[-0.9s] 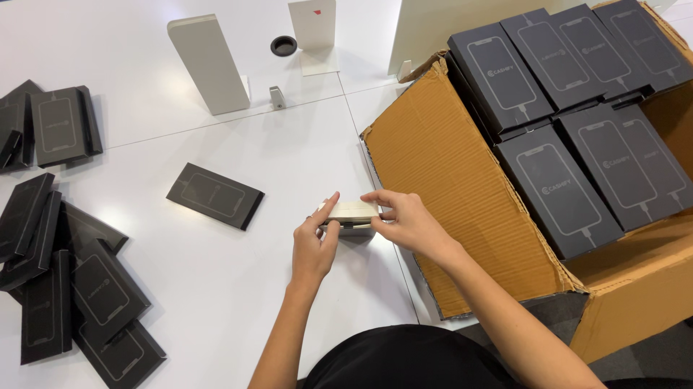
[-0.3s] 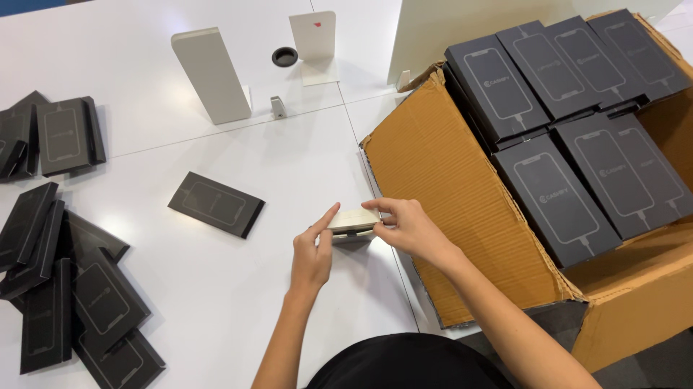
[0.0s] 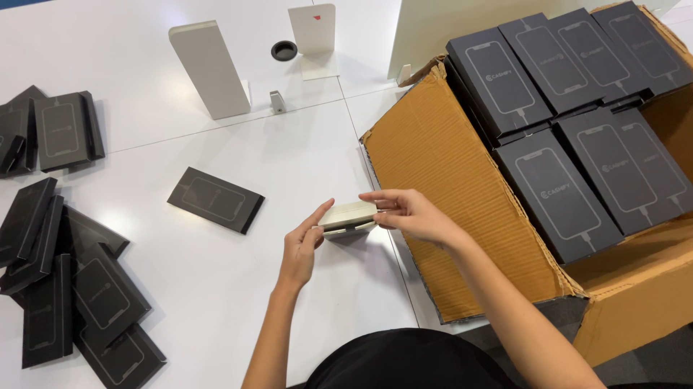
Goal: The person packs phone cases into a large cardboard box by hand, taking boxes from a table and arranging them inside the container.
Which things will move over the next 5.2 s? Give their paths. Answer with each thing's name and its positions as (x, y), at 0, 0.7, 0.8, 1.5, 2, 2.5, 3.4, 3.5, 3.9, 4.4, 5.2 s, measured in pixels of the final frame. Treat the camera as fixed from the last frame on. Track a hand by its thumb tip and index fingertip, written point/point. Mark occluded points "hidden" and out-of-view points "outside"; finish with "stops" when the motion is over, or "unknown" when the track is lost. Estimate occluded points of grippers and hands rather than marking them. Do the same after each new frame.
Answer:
black phone case box: (348, 221) (340, 225) (339, 223) (336, 218) (338, 219) (337, 217) (332, 217) (332, 217) (330, 221) (331, 222) (371, 227)
left hand: (319, 229)/(331, 204) (331, 232)/(330, 225) (333, 232)/(330, 226) (330, 227)/(332, 219) (326, 230)/(332, 235) (327, 224)/(335, 216) (308, 221)/(299, 204) (308, 221)/(300, 205) (312, 222)/(306, 214) (312, 218)/(310, 210) (408, 241)/(349, 225)
right hand: (376, 217)/(362, 197) (365, 221)/(350, 201) (362, 219)/(348, 200) (365, 212)/(351, 193) (364, 211)/(351, 191) (363, 210)/(350, 190) (360, 211)/(346, 188) (359, 214)/(345, 191) (348, 213)/(344, 206) (350, 210)/(343, 204) (397, 268)/(410, 269)

